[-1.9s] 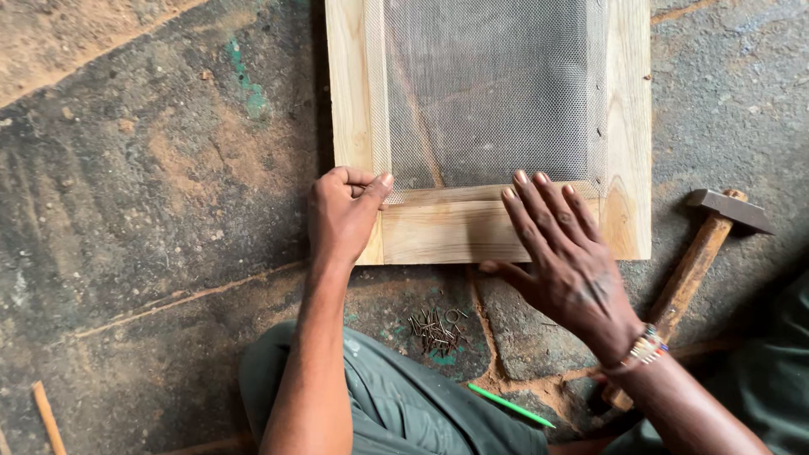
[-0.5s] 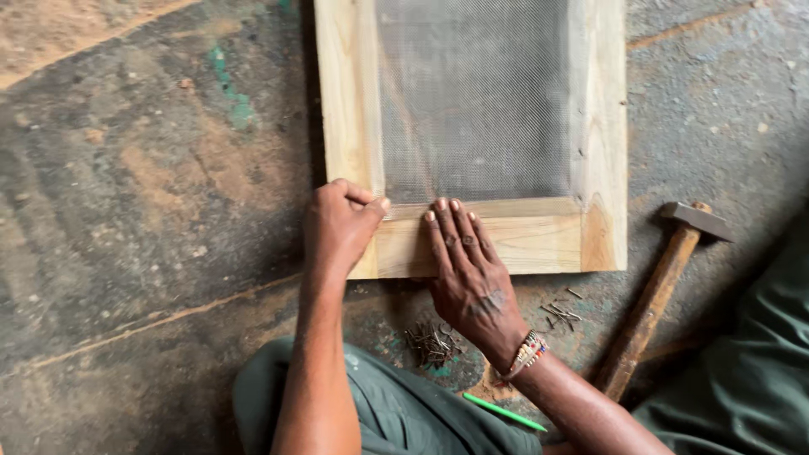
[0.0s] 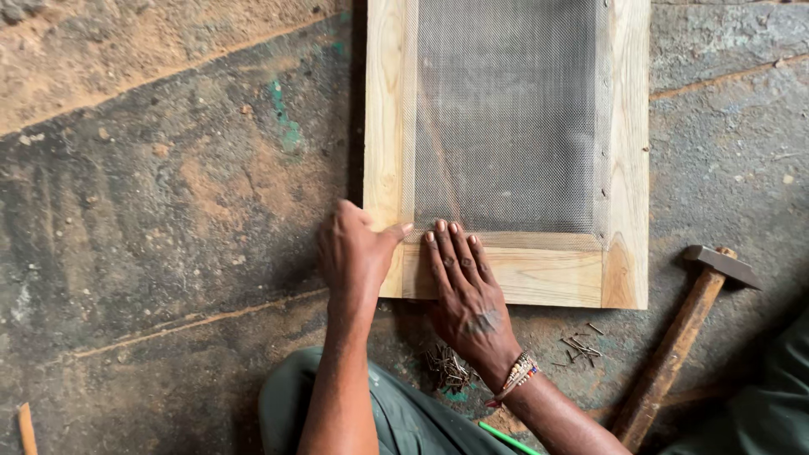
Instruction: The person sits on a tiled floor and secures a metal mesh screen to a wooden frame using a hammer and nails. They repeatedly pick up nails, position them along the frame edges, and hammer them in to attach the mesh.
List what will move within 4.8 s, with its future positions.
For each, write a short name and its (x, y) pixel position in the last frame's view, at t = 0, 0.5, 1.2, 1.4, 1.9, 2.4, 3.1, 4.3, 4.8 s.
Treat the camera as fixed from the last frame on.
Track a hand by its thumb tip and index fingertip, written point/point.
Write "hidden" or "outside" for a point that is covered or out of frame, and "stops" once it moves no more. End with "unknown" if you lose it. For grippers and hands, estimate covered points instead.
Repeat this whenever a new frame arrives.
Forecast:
metal mesh screen: (506, 119) (506, 119) (506, 119) (506, 119) (506, 119) (506, 119) (506, 119) (488, 123) (476, 135)
left hand: (409, 227)/(368, 219) (417, 203)/(368, 197) (399, 212)/(377, 193) (398, 206)/(375, 187) (421, 199)/(375, 197) (419, 198)/(371, 195) (410, 200)/(359, 194) (526, 260)/(528, 240) (537, 253)/(539, 236)
right hand: (436, 303)/(433, 232) (429, 297)/(437, 228) (380, 163)/(421, 103) (385, 169)/(419, 107) (401, 295)/(439, 230) (453, 282)/(471, 226) (477, 291)/(518, 233) (589, 263)/(574, 243) (588, 265)/(570, 244)

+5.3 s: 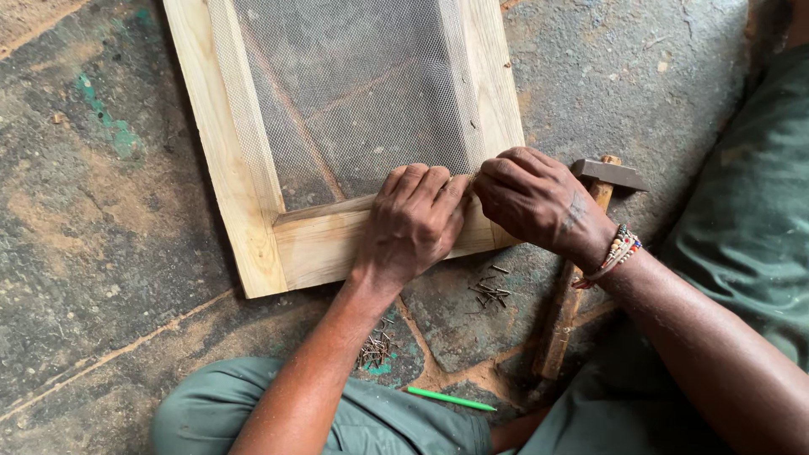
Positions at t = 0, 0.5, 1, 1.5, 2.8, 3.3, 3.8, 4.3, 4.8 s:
metal mesh screen: (349, 96) (350, 104) (349, 108) (353, 115) (329, 127) (327, 130) (326, 130) (319, 133) (319, 132)
left hand: (455, 194)/(456, 178) (461, 193)/(462, 177) (459, 186)/(459, 181) (460, 190)/(463, 181) (446, 194)/(449, 186) (433, 199)/(439, 183) (442, 192)/(441, 184) stops
right hand: (482, 201)/(476, 184) (487, 202)/(478, 184) (487, 198)/(485, 182) (489, 187)/(490, 182) (472, 206)/(467, 191) (478, 195)/(472, 181) (469, 194)/(464, 187) (465, 199)/(455, 186) (463, 198)/(456, 186)

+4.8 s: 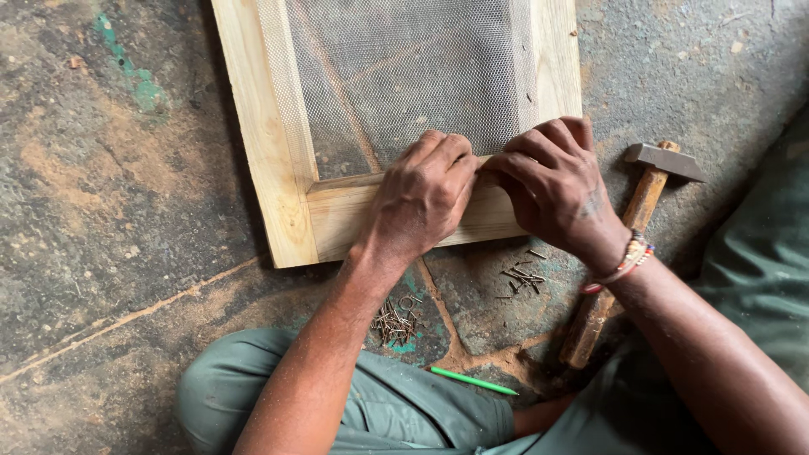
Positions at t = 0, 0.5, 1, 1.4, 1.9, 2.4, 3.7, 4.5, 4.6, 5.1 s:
metal mesh screen: (402, 83) (403, 84) (406, 88) (410, 92) (416, 93) (420, 94) (421, 93) (420, 95) (422, 98) (418, 88)
left hand: (473, 165)/(473, 163) (454, 160)/(458, 157) (327, 161)/(295, 157) (329, 158)/(309, 159) (333, 156)/(314, 157) (342, 162)/(313, 160) (349, 166)/(313, 172) stops
right hand: (496, 178)/(492, 164) (490, 181)/(485, 170) (488, 179)/(475, 167) (483, 180)/(474, 170) (480, 187)/(472, 176) (482, 182)/(469, 170) (462, 186)/(457, 174) (476, 165)/(471, 166) (476, 163)/(470, 165) (586, 185)/(615, 165)

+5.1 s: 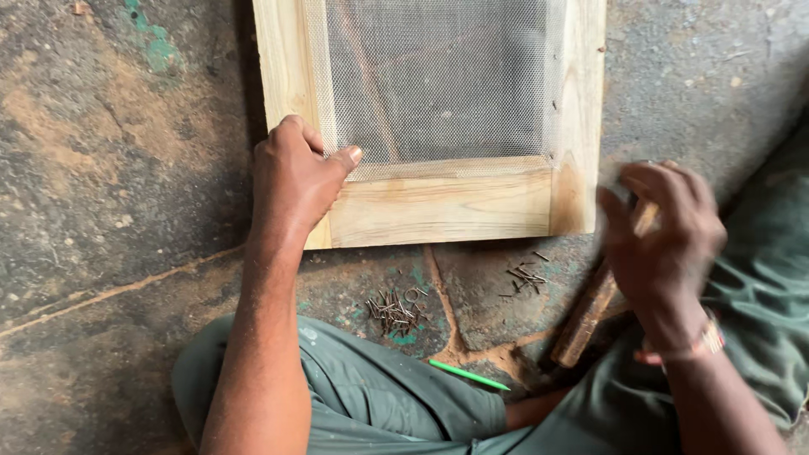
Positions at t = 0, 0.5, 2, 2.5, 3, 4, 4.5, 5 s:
metal mesh screen: (436, 83) (430, 71) (411, 80) (412, 81) (414, 88) (422, 87) stops
left hand: (358, 151)/(321, 155) (483, 172)/(481, 157) (483, 171)/(481, 167) (488, 166)/(484, 168) (494, 166)/(487, 166) (469, 149)/(492, 129) (469, 148)/(492, 127) (446, 162)/(468, 142)
right hand: (586, 195)/(615, 179) (621, 219)/(651, 216) (538, 167)/(540, 161) (537, 160)/(549, 150) (505, 162)/(529, 159) (483, 181)/(514, 155) (481, 172)/(515, 165) (477, 178)/(492, 163)

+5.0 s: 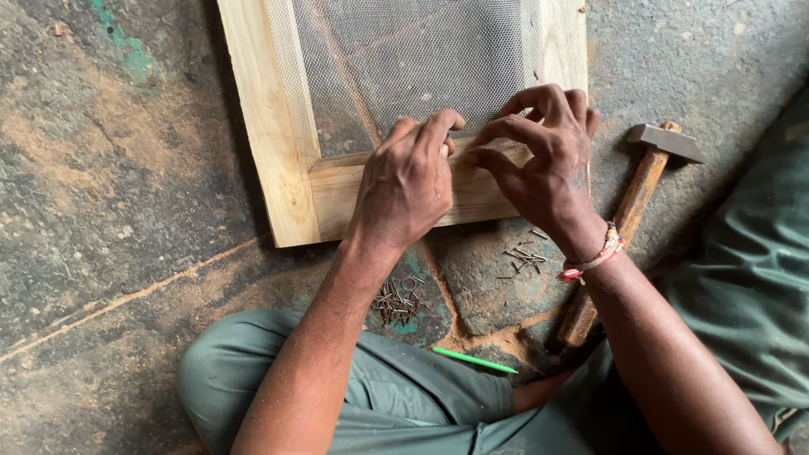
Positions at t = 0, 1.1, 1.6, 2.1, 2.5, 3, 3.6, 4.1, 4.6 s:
left hand: (436, 146)/(456, 124) (441, 148)/(457, 126) (432, 149)/(451, 118) (340, 112)/(289, 92) (339, 138)/(312, 147) (338, 143)/(313, 149) (339, 143)/(313, 147) (330, 125)/(324, 138) (387, 147)/(385, 147)
right hand: (471, 160)/(484, 143) (466, 155)/(467, 149) (455, 160)/(469, 150) (466, 153)/(460, 152) (463, 157)/(459, 157) (452, 171)/(450, 158) (451, 153)/(448, 157) (450, 165)/(445, 155) (436, 170)/(437, 156)

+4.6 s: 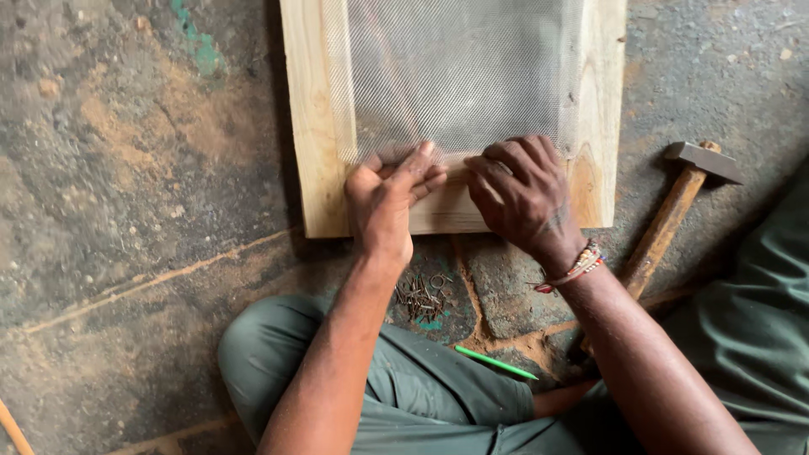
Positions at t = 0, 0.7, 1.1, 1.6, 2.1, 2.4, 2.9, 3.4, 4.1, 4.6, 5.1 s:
left hand: (424, 149)/(422, 150) (448, 163)/(436, 160) (447, 163)/(432, 164) (453, 169)/(441, 164) (473, 166)/(476, 165) (471, 162)/(472, 169) (470, 160)/(461, 178) (471, 166)/(477, 172) (448, 165)/(454, 166) (420, 155)/(428, 164) (425, 157)/(434, 171)
right hand: (469, 174)/(472, 161) (467, 177)/(471, 167) (466, 179)/(472, 163) (479, 170)/(483, 160) (488, 169)/(489, 149) (484, 166)/(487, 154) (482, 171)/(485, 156) (485, 166)/(490, 153) (483, 166)/(490, 156) (455, 171)/(461, 160) (457, 167)/(460, 158)

